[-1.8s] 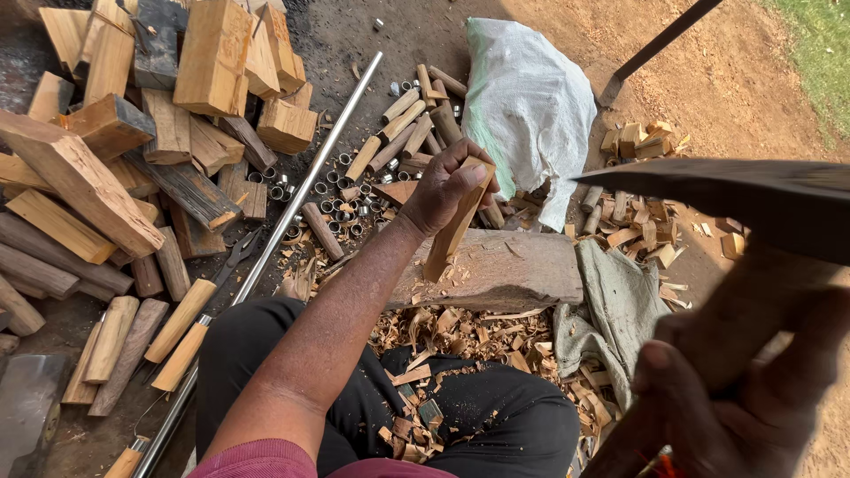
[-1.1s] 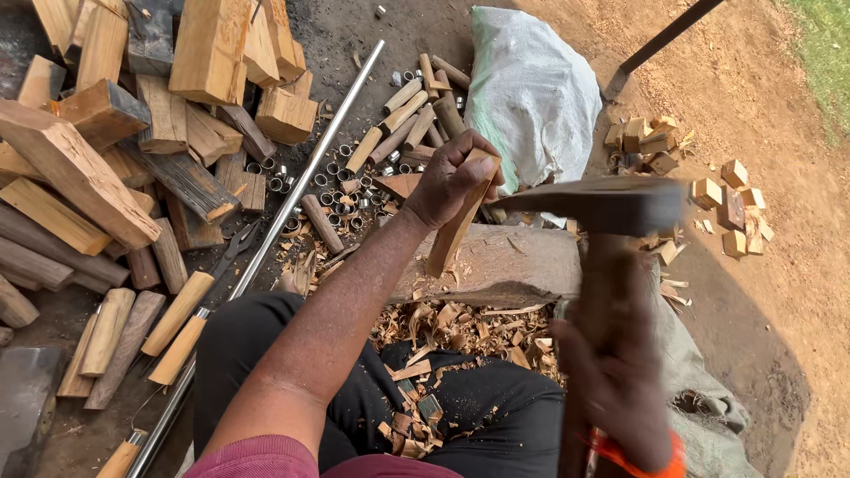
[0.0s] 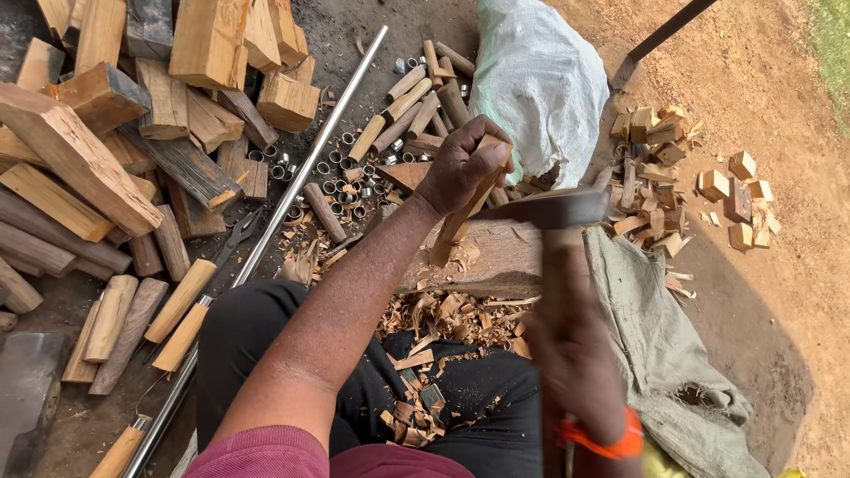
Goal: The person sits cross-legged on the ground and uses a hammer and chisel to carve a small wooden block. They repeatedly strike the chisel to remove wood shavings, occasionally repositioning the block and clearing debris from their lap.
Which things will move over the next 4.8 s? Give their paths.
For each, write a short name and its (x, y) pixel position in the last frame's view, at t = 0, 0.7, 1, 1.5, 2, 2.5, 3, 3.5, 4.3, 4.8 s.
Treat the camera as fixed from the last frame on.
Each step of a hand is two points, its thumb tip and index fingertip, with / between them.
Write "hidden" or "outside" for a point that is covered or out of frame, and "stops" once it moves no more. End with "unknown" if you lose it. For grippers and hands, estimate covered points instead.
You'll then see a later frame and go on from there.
tapered wooden block: (466, 203) (467, 204) (467, 208) (468, 207) (470, 202) (447, 200) (453, 209) (444, 199) (455, 216) (452, 220)
adze with steel head and wooden handle: (564, 272) (512, 279) (650, 288) (605, 292) (570, 294) (497, 292) (582, 290) (652, 316) (576, 264) (531, 264)
left hand: (502, 150)/(505, 152) (497, 142)/(503, 144) (499, 149)/(503, 151) (499, 145)/(503, 148) (498, 137)/(503, 140) (443, 121)/(477, 142) (460, 145)/(481, 157) (448, 125)/(468, 141) (476, 155)/(488, 166) (480, 160)/(487, 171)
right hand: (531, 315)/(568, 243) (491, 325)/(522, 254) (585, 340)/(690, 270) (561, 348)/(623, 280) (533, 344)/(588, 273) (478, 335)/(503, 263) (531, 321)/(604, 231) (575, 339)/(670, 255) (542, 317)/(598, 241) (511, 316)/(552, 241)

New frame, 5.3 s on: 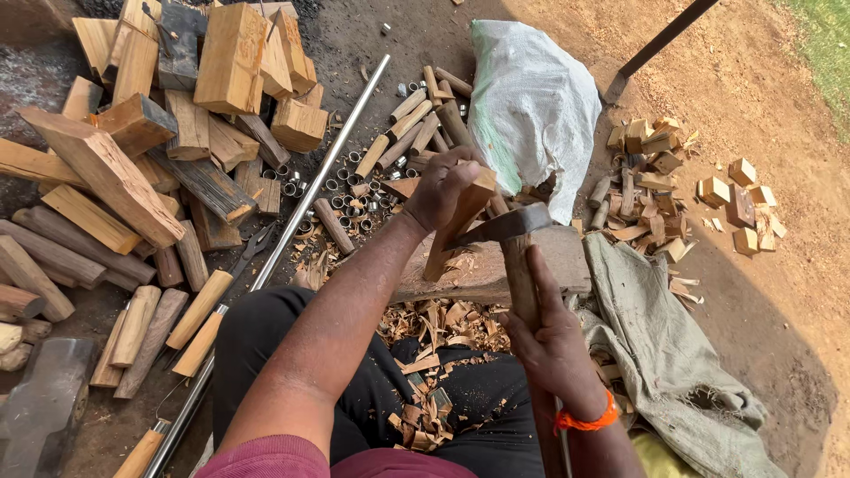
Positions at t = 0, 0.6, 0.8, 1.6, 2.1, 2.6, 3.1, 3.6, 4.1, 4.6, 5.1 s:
tapered wooden block: (458, 223) (459, 219) (458, 213) (467, 217) (468, 216) (463, 210) (430, 212) (448, 215) (451, 218) (452, 223) (456, 227)
adze with steel head and wooden handle: (522, 276) (501, 287) (583, 286) (511, 284) (498, 294) (483, 298) (498, 304) (579, 294) (691, 285) (569, 266) (546, 265)
left hand: (475, 168)/(488, 179) (473, 161)/(485, 172) (468, 149)/(479, 162) (492, 155)/(491, 166) (492, 150)/(489, 166) (479, 145)/(488, 159) (391, 131)/(442, 149) (457, 141)/(476, 161) (464, 156)/(487, 177) (470, 167)/(492, 174) (482, 170)/(499, 176)
right hand: (507, 322)/(536, 249) (492, 334)/(511, 266) (557, 341)/(606, 265) (499, 331)/(521, 259) (483, 342)/(499, 273) (478, 347)/(490, 277) (484, 348)/(506, 280) (532, 337)/(592, 261) (605, 325)/(748, 235) (536, 307)/(595, 223) (518, 310)/(560, 232)

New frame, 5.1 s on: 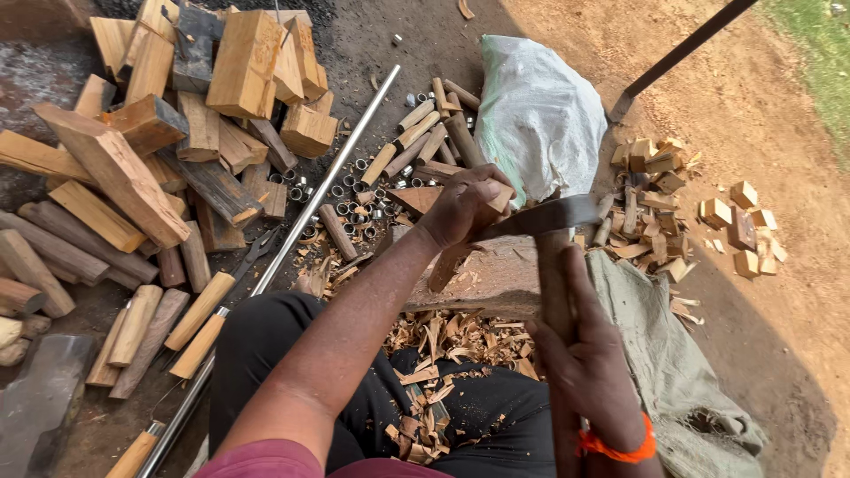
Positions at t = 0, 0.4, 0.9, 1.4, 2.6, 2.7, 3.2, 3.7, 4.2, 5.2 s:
tapered wooden block: (465, 239) (465, 237) (467, 232) (466, 231) (470, 234) (468, 233) (470, 232) (468, 231) (464, 224) (460, 221)
adze with steel head and wooden handle: (555, 279) (600, 286) (768, 331) (738, 320) (523, 295) (545, 296) (513, 302) (492, 309) (487, 304) (556, 290)
left hand: (492, 184)/(508, 190) (493, 185)/(507, 193) (491, 177)/(506, 187) (485, 170)/(500, 182) (491, 178)/(504, 186) (489, 172)/(502, 182) (491, 172)/(503, 182) (488, 168)/(501, 180) (478, 158)/(493, 170) (466, 156)/(481, 169)
right hand: (528, 323)/(570, 247) (564, 332)/(617, 255) (644, 369)/(774, 310) (646, 365)/(778, 306) (506, 336)/(530, 260) (517, 336)/(548, 269) (505, 346)/(525, 276) (490, 342)/(499, 269) (476, 339)/(495, 268) (532, 344)/(565, 265)

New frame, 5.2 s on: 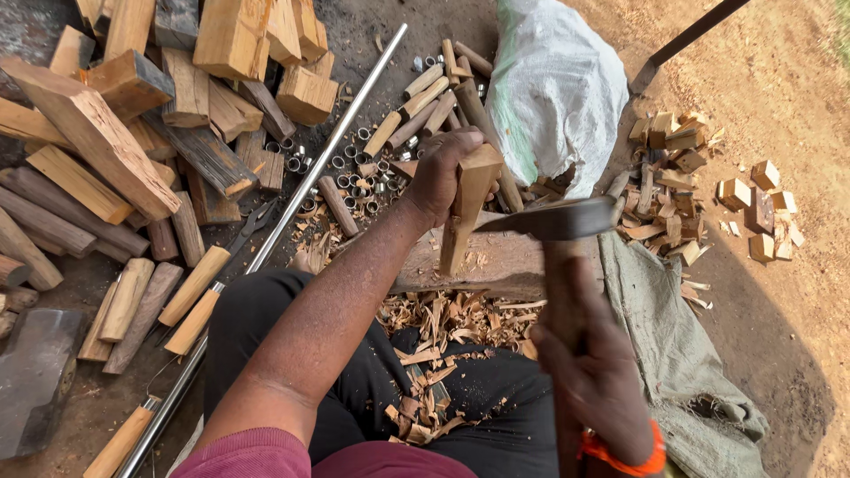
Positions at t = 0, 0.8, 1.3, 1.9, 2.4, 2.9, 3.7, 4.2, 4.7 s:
adze with steel head and wooden handle: (564, 283) (511, 287) (521, 290) (491, 305) (492, 296) (493, 298) (599, 304) (581, 298) (658, 305)
left hand: (475, 136)/(490, 151) (478, 147)/(491, 166) (479, 144)/(490, 166) (487, 140)/(494, 167) (487, 145)/(489, 169) (477, 136)/(492, 156) (482, 144)/(497, 169) (481, 147)/(501, 174) (495, 158)/(517, 188)
right hand: (537, 337)/(576, 257) (491, 332)/(506, 249) (501, 328)/(532, 252) (484, 341)/(500, 266) (480, 332)/(496, 253) (480, 333)/(502, 259) (562, 358)/(621, 287) (550, 349)/(603, 270) (608, 360)/(698, 283)

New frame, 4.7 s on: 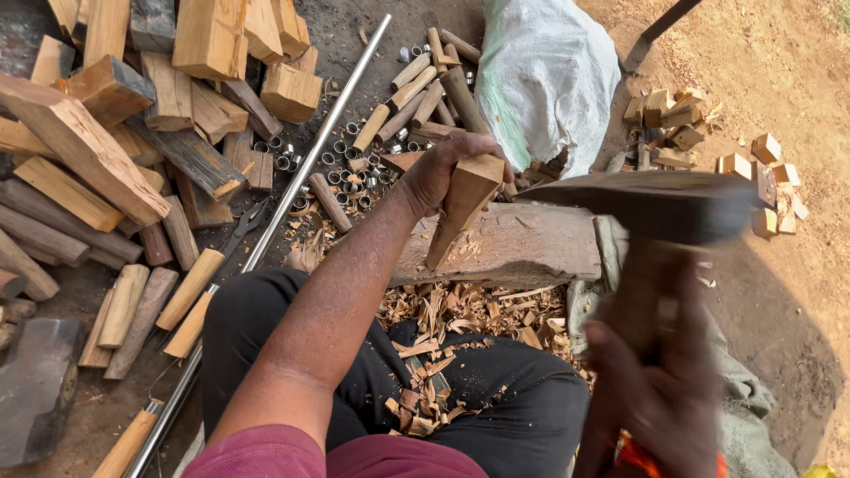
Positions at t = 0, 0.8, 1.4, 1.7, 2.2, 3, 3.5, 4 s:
tapered wooden block: (462, 207) (462, 203) (449, 199) (440, 195) (422, 197) (387, 243) (390, 144) (455, 185)
adze with steel head and wooden handle: (651, 285) (522, 270) (487, 289) (575, 290) (542, 301) (514, 267) (519, 260) (525, 267)
left hand: (483, 141)/(509, 171) (483, 140)/(506, 166) (459, 129)/(485, 149) (440, 120)/(470, 144) (422, 116)/(454, 156) (353, 259)/(343, 242) (423, 183)/(428, 151) (455, 188)/(464, 153)
right hand: (601, 342)/(691, 261) (497, 312)/(525, 231) (484, 324)/(505, 247) (540, 335)/(592, 259) (518, 342)/(554, 264) (497, 311)/(526, 252) (503, 298)/(536, 240) (506, 311)/(540, 254)

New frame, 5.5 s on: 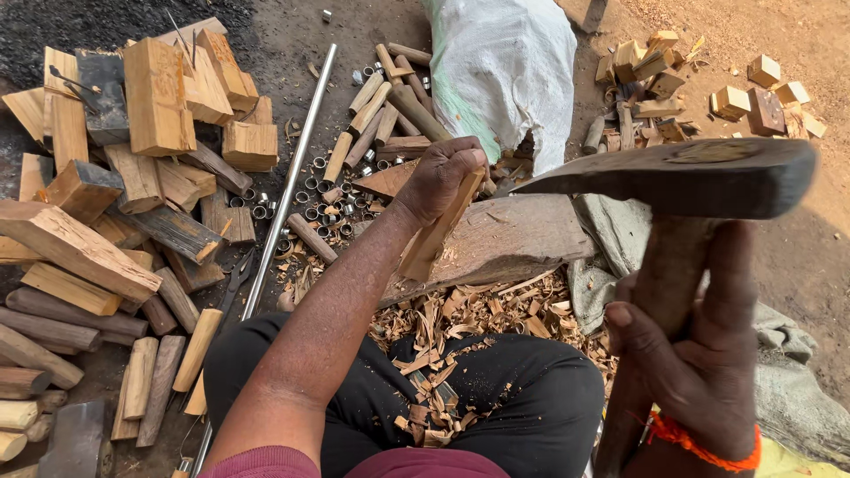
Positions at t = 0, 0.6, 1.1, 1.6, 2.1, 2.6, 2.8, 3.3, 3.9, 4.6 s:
tapered wooden block: (442, 223) (443, 225) (448, 223) (447, 223) (446, 222) (448, 210) (453, 207) (438, 221) (384, 222) (417, 228)
adze with steel head and wooden handle: (672, 263) (619, 265) (646, 263) (760, 283) (729, 289) (574, 285) (473, 289) (525, 311) (493, 287) (545, 254)
left hand: (482, 155)/(483, 173) (482, 158)/(485, 175) (487, 153)/(490, 172) (488, 147)/(490, 169) (486, 142)/(491, 162) (486, 125)/(491, 151) (487, 124)/(488, 150) (462, 139)/(470, 158) (344, 140)/(379, 162) (432, 146)/(442, 174)
right hand: (611, 314)/(716, 220) (568, 303)/(638, 204) (582, 310)/(676, 214) (619, 323)/(737, 235) (607, 337)/(674, 258) (520, 328)/(531, 246) (475, 317)/(475, 237) (508, 349)/(531, 267) (488, 329)/(497, 260) (535, 318)/(560, 239)

